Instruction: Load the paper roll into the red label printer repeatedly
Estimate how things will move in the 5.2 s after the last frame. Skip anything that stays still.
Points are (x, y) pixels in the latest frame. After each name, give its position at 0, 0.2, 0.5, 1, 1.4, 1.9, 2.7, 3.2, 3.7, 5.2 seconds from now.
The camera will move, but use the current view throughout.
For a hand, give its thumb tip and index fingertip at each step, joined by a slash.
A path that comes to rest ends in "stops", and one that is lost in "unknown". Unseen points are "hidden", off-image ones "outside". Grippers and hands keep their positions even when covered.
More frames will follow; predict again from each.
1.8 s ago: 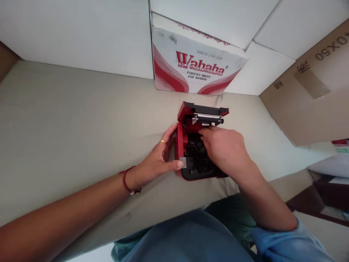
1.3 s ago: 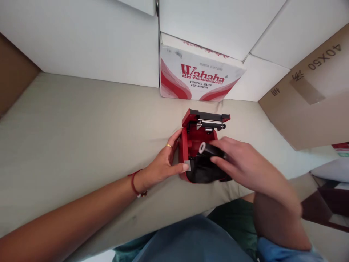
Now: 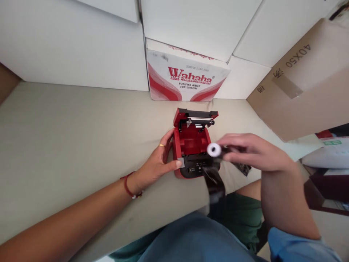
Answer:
black paper roll with white core: (221, 151) (195, 141) (192, 140) (191, 145) (191, 145) (191, 145) hidden hidden hidden (240, 144)
left hand: (182, 162)/(178, 127) (183, 163)/(178, 127) (183, 164)/(178, 127) (182, 163)/(177, 128) (184, 176)/(193, 153) (185, 181)/(208, 176) (173, 162)/(186, 144) (177, 163)/(176, 133) (183, 167)/(176, 125) (183, 166)/(178, 128)
right hand: (222, 158)/(212, 153) (198, 144)/(192, 139) (196, 141)/(190, 134) (211, 183)/(197, 171) (210, 189)/(199, 176) (232, 114)/(217, 106) (215, 152)/(203, 150) (215, 169)/(201, 159) (215, 192)/(201, 179) (238, 151)/(233, 144)

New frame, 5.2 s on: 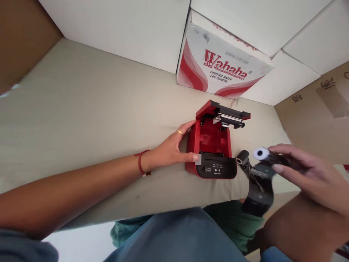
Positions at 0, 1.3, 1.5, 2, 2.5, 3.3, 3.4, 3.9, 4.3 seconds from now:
black paper roll with white core: (243, 157) (252, 174) (216, 141) (211, 134) (209, 137) stops
black paper roll with white core: (268, 156) (234, 138) stops
right hand: (262, 163)/(256, 153) (253, 184)/(236, 171) (219, 148)/(212, 137) (216, 139)/(211, 129) (213, 139)/(206, 132) (220, 184)/(214, 165) (219, 188)/(215, 165) (272, 123)/(252, 102) (258, 143)/(228, 136)

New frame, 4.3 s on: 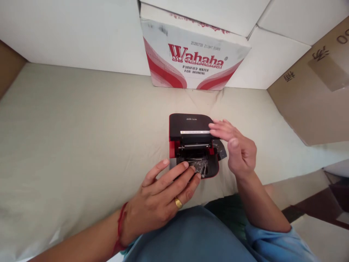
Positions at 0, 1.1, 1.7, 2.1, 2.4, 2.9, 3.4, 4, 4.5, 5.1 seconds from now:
black paper roll with white core: (188, 139) (188, 139) (188, 139) (187, 141) (190, 141) (241, 145) (236, 145) stops
black paper roll with white core: (218, 146) (218, 146) (218, 146) (218, 146) (218, 146) (218, 146) (215, 130) (267, 176) (189, 135) (189, 144)
left hand: (180, 187)/(203, 180) (175, 165)/(162, 118) (173, 162)/(165, 123) (175, 163)/(172, 123) (175, 162)/(173, 123) (175, 160)/(173, 122) (176, 160)/(175, 123) (175, 158)/(173, 123) (175, 159)/(173, 124) (174, 161)/(172, 125)
right hand: (231, 139)/(204, 134) (210, 187)/(197, 177) (206, 148)/(195, 146) (198, 138)/(194, 138) (197, 144)/(193, 140) (242, 149)/(243, 147) (213, 133)/(206, 126) (261, 174)/(240, 168) (198, 136)/(191, 129) (203, 169)/(192, 159)

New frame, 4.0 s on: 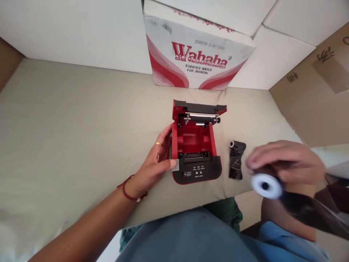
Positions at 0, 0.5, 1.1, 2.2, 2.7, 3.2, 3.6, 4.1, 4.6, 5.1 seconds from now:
black paper roll with white core: (275, 182) (192, 136) (193, 146) (193, 146) (193, 146) (193, 146) (193, 146) (193, 146) (193, 146) (192, 141)
left hand: (178, 159)/(176, 123) (178, 161)/(176, 124) (177, 162)/(174, 125) (185, 180)/(201, 178) (177, 177)/(188, 161) (176, 149)/(165, 114) (176, 153)/(175, 119) (179, 164)/(165, 116) (179, 163)/(170, 117) (176, 163)/(174, 120)
right hand: (267, 179)/(244, 170) (200, 137)/(193, 130) (206, 171)/(195, 161) (240, 121)/(210, 119) (220, 150)/(202, 149) (235, 164)/(212, 156) (217, 194)/(198, 173) (210, 190)/(197, 178) (216, 171)/(203, 163) (201, 141)/(195, 138)

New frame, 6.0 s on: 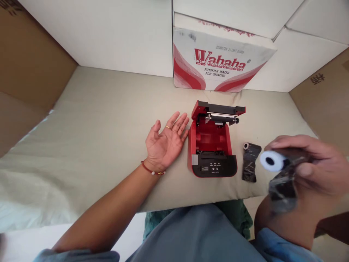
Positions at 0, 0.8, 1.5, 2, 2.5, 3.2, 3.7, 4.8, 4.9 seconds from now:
black paper roll with white core: (252, 148) (252, 147) (240, 154) (209, 136) stops
black paper roll with white core: (284, 159) (236, 145) stops
left hand: (161, 117)/(179, 114) (175, 117)/(163, 141) (179, 122)/(179, 129) (180, 123)/(178, 129) (183, 133)/(180, 136) (208, 176)/(219, 175) (208, 181)/(218, 175) (197, 158)/(195, 114) (197, 158)/(194, 114)
right hand: (279, 159)/(264, 147) (250, 146)/(247, 142) (236, 158)/(226, 147) (210, 138)/(204, 132) (223, 171)/(212, 165) (277, 112)/(259, 98) (249, 148)/(226, 141) (222, 166)/(214, 167) (221, 172)/(211, 170)

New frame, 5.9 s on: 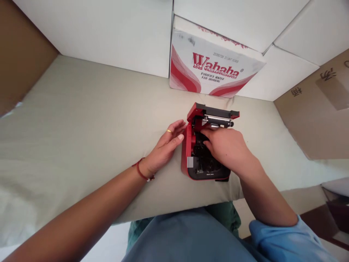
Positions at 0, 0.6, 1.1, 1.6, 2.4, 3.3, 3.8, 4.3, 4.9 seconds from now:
black paper roll with white core: (202, 138) (262, 149) (248, 151) stops
black paper roll with white core: (231, 147) (231, 147) (226, 147) (276, 182) (201, 139) (203, 141) hidden hidden hidden
left hand: (181, 135)/(184, 122) (171, 122)/(171, 124) (171, 142)/(168, 144) (180, 127)/(176, 135) (206, 175)/(211, 170) (199, 174)/(207, 179) (197, 172)/(210, 181) (189, 171)/(203, 152) (190, 158)/(196, 143)
right hand: (209, 139)/(202, 135) (262, 156)/(253, 147) (225, 148)/(219, 143) (222, 164)/(217, 149) (204, 141)/(199, 137) (247, 113)/(233, 100) (246, 144)/(217, 140) (235, 151)/(215, 150) (223, 176)/(207, 165)

